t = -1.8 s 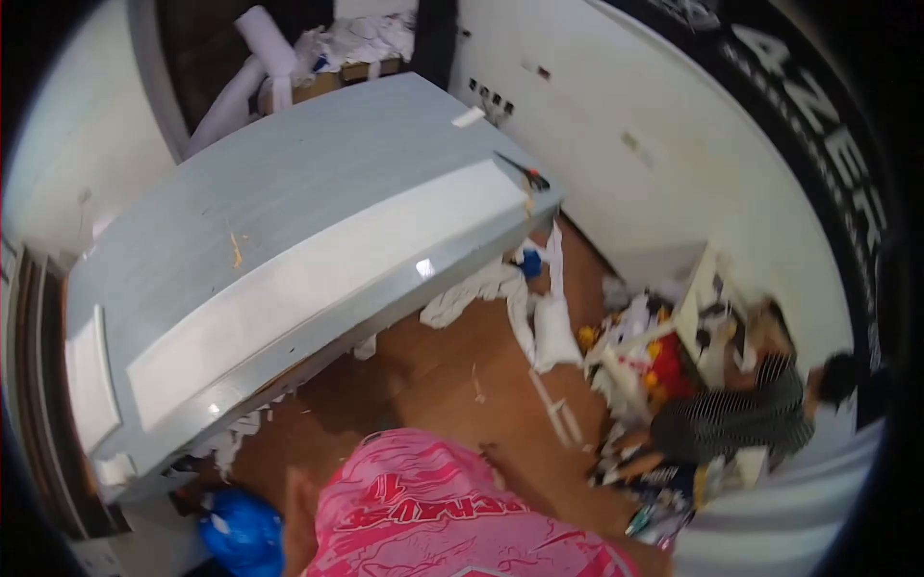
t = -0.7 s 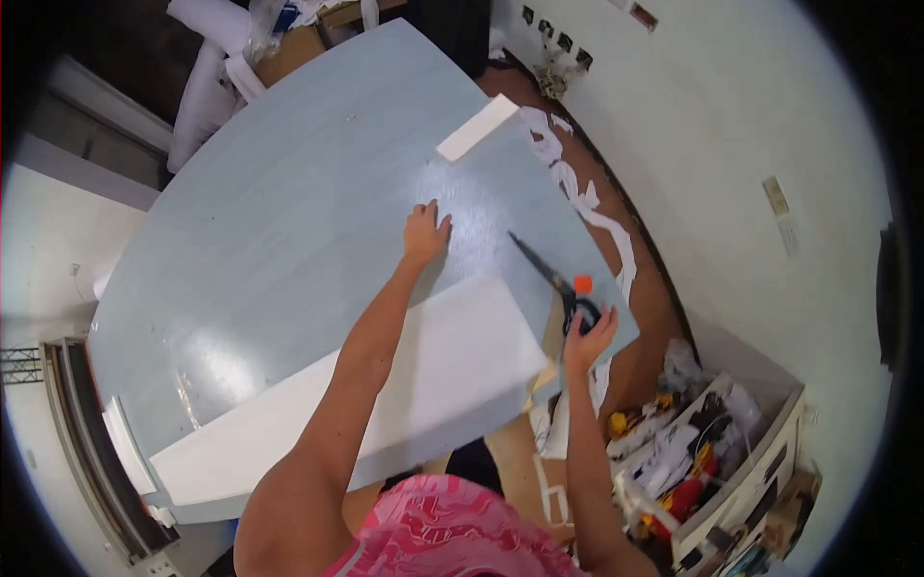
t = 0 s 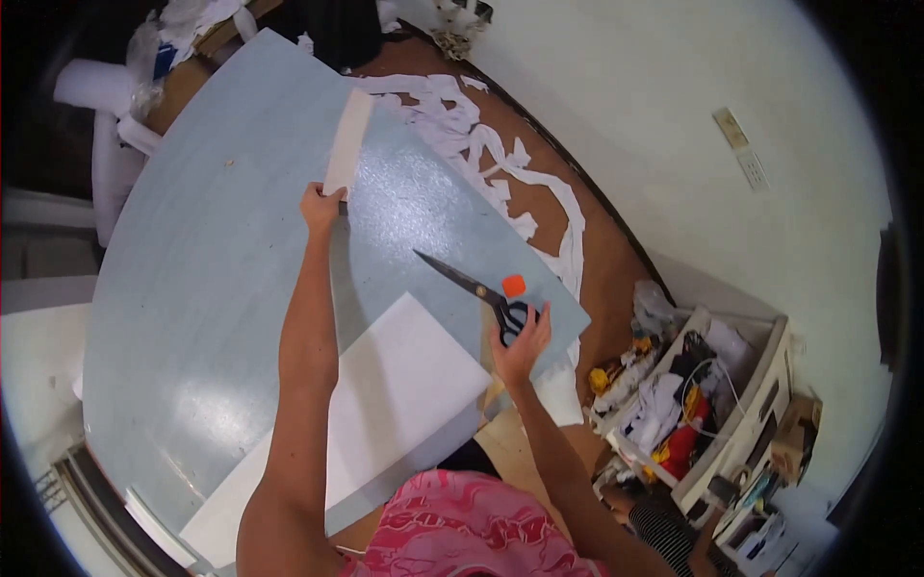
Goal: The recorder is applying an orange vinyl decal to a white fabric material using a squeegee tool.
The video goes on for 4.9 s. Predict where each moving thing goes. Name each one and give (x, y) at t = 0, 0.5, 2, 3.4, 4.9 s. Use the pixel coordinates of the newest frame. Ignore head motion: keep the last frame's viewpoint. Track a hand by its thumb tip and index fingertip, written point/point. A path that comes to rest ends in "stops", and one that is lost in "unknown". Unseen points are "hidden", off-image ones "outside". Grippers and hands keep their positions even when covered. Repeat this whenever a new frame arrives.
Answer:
orange and white lettered strip: (348, 143) (450, 356) outside outside outside
left hand: (346, 190)/(328, 191) (425, 413)/(416, 420) outside outside outside/(263, 570)
right hand: (497, 324)/(535, 304) (507, 286)/(526, 286) outside outside outside

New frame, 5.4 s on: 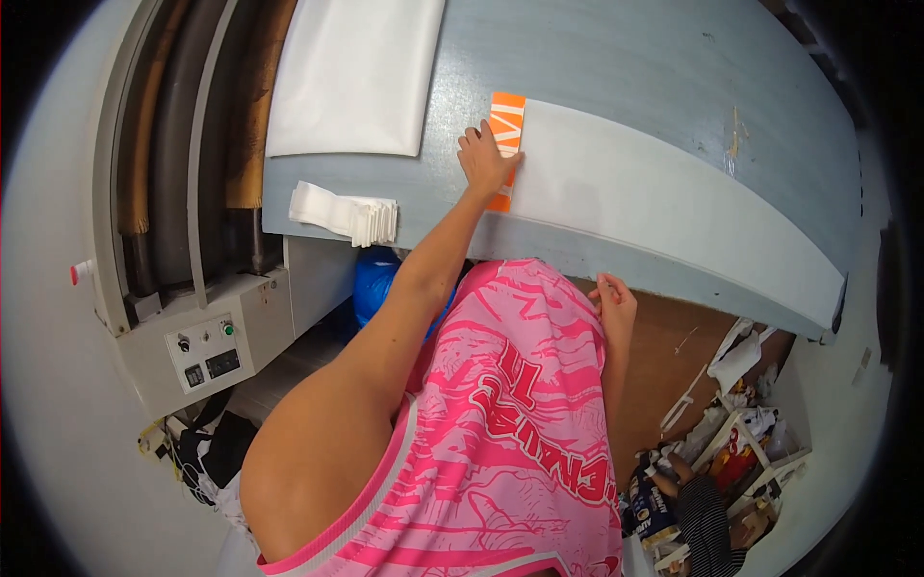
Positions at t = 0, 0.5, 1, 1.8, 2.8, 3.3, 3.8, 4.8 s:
orange and white lettered strip: (507, 146) (507, 148) (506, 156) (526, 151) stops
left hand: (520, 155)/(487, 126) (517, 158)/(495, 139) (498, 178)/(504, 122) (521, 176)/(526, 122) (521, 174)/(520, 120) (520, 178)/(526, 127) (519, 177)/(524, 127) (515, 182)/(518, 133)
right hand: (599, 277)/(597, 275) (601, 279)/(599, 276) (585, 283)/(587, 281) (553, 233)/(571, 216) (555, 236)/(565, 217) (545, 225)/(551, 219) (527, 205)/(533, 213) (529, 210)/(535, 215)

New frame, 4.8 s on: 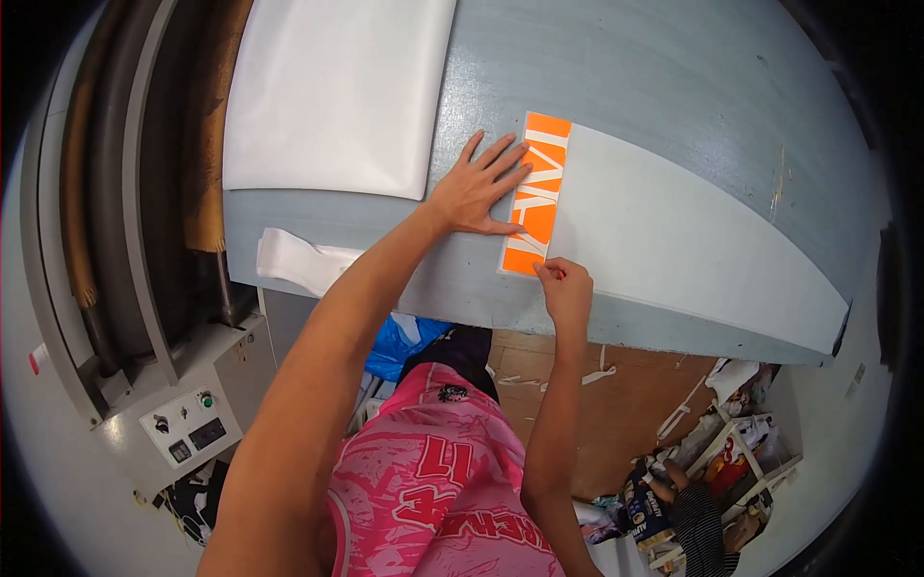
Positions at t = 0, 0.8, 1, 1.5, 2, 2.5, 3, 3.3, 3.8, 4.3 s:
small orange chalk-like squeegee: hidden hidden hidden hidden hidden (546, 277) (609, 294) (607, 276) (607, 162) (578, 143)
right hand: (537, 267)/(543, 270) (536, 265)/(546, 271) (535, 264)/(546, 269) (534, 265)/(544, 270) (540, 265)/(561, 253) (514, 265)/(542, 227) (602, 284)/(616, 268) (602, 269)/(611, 256) (602, 155)/(598, 157) (570, 142)/(580, 138)

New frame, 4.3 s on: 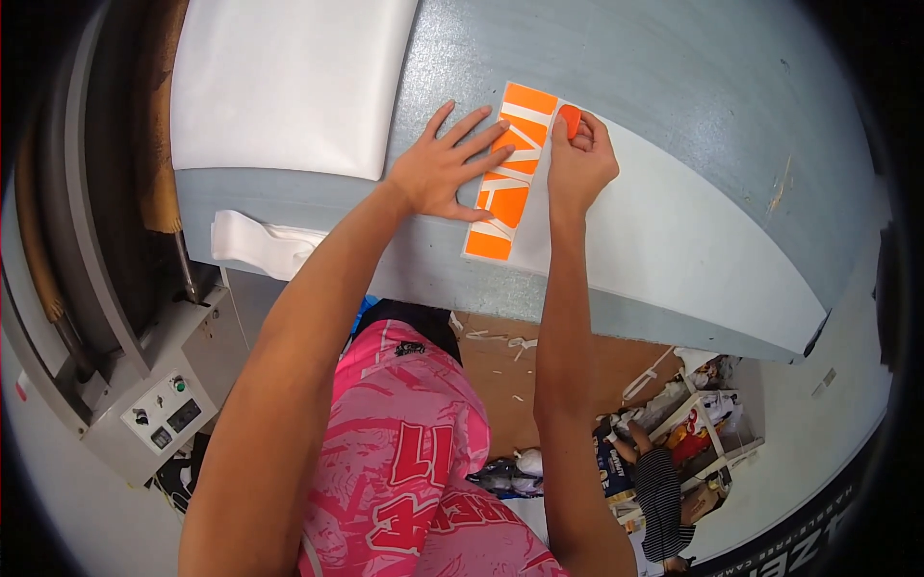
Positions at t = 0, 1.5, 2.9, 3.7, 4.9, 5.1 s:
small orange chalk-like squeegee: (570, 120) (550, 156) (564, 176) (564, 113) (514, 257) (497, 316)
right hand: (562, 118)/(573, 114) (540, 160)/(550, 162) (556, 176)/(575, 164) (554, 111)/(569, 95) (509, 259)/(521, 242) (493, 316)/(500, 299)

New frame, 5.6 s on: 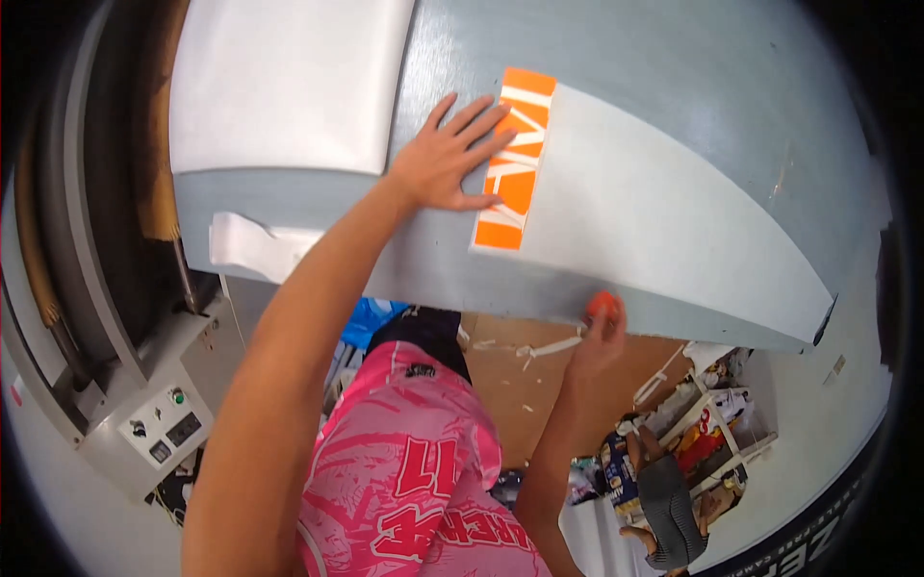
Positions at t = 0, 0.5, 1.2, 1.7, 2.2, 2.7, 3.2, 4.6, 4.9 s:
orange and white lettered strip: (515, 159) (514, 127) (481, 97) (444, 83) (448, 76) (439, 78) (441, 76) (424, 73) (421, 79)
small orange chalk-like squeegee: (605, 307) (644, 302) (641, 301) (642, 303) (656, 315) (662, 301) (664, 302) (655, 298) (654, 300)
left hand: (498, 197)/(514, 129) (491, 157)/(502, 105) (468, 140)/(481, 101) (464, 131)/(472, 95) (482, 145)/(475, 97) (477, 145)/(472, 96) (478, 146)/(476, 96) (448, 142)/(451, 91) (450, 150)/(451, 95)
right hand: (602, 307)/(612, 296) (641, 290)/(657, 299) (639, 288)/(656, 295) (640, 290)/(656, 295) (654, 301)/(669, 304) (663, 292)/(678, 305) (666, 295)/(681, 300) (652, 290)/(670, 295) (650, 290)/(668, 296)

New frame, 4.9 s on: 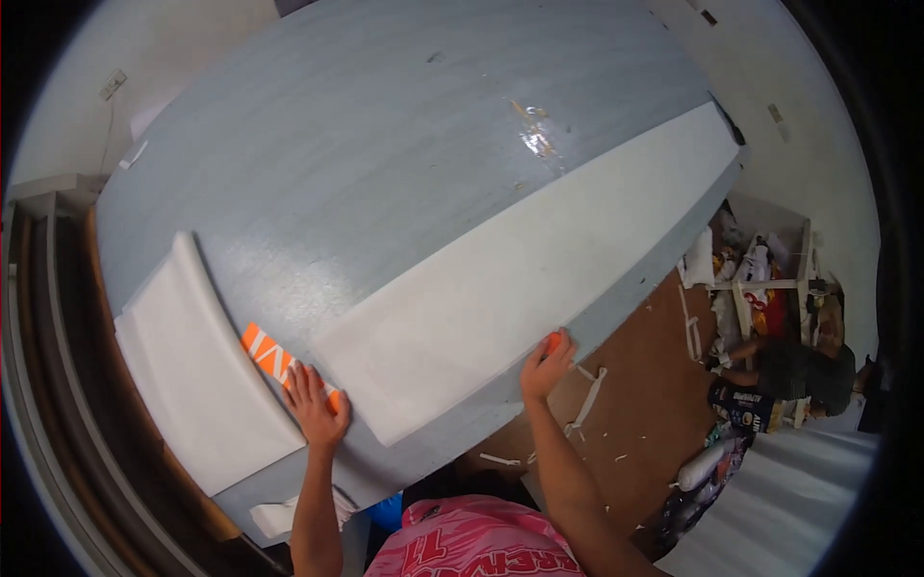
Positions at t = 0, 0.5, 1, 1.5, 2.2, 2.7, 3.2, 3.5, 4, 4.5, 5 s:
orange and white lettered strip: (287, 371) (285, 369) (291, 371) (283, 376) (293, 384) (291, 369) (372, 340) (384, 339) stops
left hand: (339, 393)/(308, 366) (337, 390)/(308, 365) (341, 391)/(311, 364) (328, 390)/(301, 367) (348, 412)/(319, 384) (347, 421)/(338, 399) (425, 399)/(408, 354) (440, 382)/(415, 346) (356, 343)/(310, 313) (370, 340)/(327, 304) (371, 336)/(334, 301)
right hand: (544, 340)/(562, 328) (532, 334)/(562, 325) (528, 335)/(560, 326) (525, 333)/(550, 326) (546, 322)/(566, 315) (552, 319)/(573, 311) (551, 318)/(574, 311) (551, 317)/(572, 311) (565, 323)/(585, 313) (467, 336)/(472, 342) (420, 373)/(436, 372)

